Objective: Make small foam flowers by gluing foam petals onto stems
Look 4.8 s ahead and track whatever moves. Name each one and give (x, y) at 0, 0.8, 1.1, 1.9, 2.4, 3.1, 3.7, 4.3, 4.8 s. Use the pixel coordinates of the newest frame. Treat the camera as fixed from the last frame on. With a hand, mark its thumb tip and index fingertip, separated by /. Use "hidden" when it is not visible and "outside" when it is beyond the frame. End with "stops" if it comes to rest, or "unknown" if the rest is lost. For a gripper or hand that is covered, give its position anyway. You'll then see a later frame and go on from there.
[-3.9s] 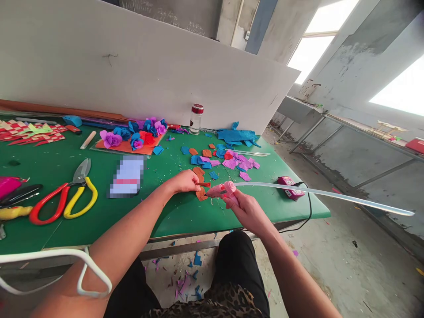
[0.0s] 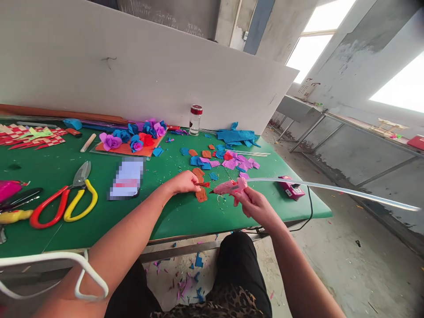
pink hot glue gun: (233, 188) (245, 181) (252, 185) stops
foam flower bud on stem: (205, 185) (188, 165) (188, 169) (186, 145) (187, 147) (192, 151) stops
brown foam petal: (201, 194) (201, 194) (196, 173) (194, 154) (200, 153) (196, 153) stops
left hand: (202, 193)/(192, 189) (195, 174)/(189, 177) (194, 176)/(187, 180) (187, 154)/(184, 157) (190, 158)/(187, 159) (194, 160)/(190, 161) stops
right hand: (236, 193)/(235, 200) (244, 176)/(246, 181) (199, 179)/(196, 181) (200, 155)/(199, 157) (205, 152)/(202, 154) (202, 153)/(200, 155) stops

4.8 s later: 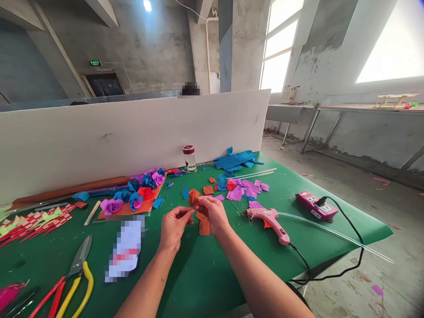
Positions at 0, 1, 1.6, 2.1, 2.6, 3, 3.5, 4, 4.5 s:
foam flower bud on stem: (193, 200) (192, 200) (193, 200) (190, 200) (186, 201) (192, 195) (186, 199) stops
brown foam petal: (195, 197) (194, 197) (194, 197) (190, 197) (186, 198) (192, 192) (185, 197) stops
left hand: (196, 210)/(194, 210) (195, 210)/(192, 212) (197, 212)/(193, 214) (193, 209)/(190, 210) (193, 208)/(191, 211) (190, 207)/(189, 204) (185, 206)/(187, 205) (183, 206)/(185, 200) (183, 205)/(183, 197)
right hand: (198, 198)/(199, 203) (197, 199)/(198, 202) (198, 200)/(197, 204) (191, 207)/(191, 204) (187, 208)/(188, 207) (193, 203)/(194, 204) (187, 208)/(188, 210) stops

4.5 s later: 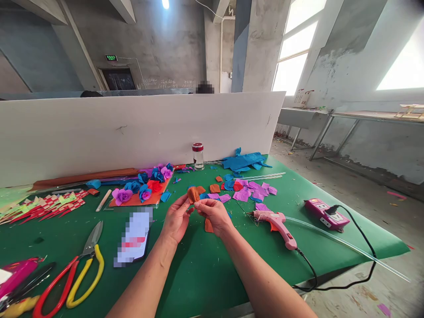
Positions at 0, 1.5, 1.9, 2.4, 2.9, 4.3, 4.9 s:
left hand: (192, 199)/(192, 192) (195, 201)/(194, 200) stops

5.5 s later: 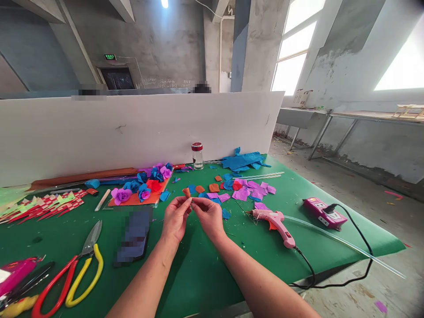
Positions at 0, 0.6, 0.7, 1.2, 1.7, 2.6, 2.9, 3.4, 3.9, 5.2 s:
foam flower bud on stem: (187, 193) (190, 193) (190, 194) (189, 198) (187, 198) (192, 202) (192, 201) (192, 201) (192, 191) (190, 194)
brown foam petal: (187, 193) (190, 193) (190, 194) (189, 198) (187, 198) (192, 202) (192, 201) (192, 201) (192, 190) (190, 192)
right hand: (193, 205)/(190, 201) (196, 200)/(197, 197) (196, 202)/(197, 199) (195, 202)/(198, 200) (193, 204)/(194, 202) (198, 204)/(191, 204) (198, 204)/(192, 204) (195, 203)/(191, 204) (192, 204)/(191, 206) (190, 207)/(190, 210)

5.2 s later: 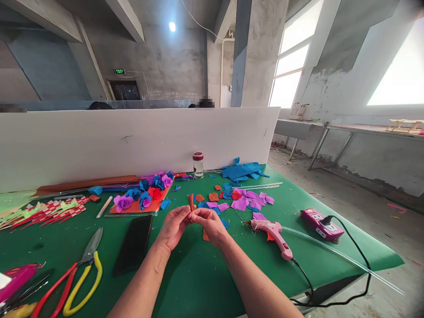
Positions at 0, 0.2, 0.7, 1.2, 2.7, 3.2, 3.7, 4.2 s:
left hand: (191, 208)/(193, 213) (191, 208)/(192, 214) (191, 210)/(193, 211) (187, 204)/(192, 207) (194, 208)/(194, 208) (195, 209)/(193, 203) (195, 210)/(193, 208) (196, 210)/(195, 208)

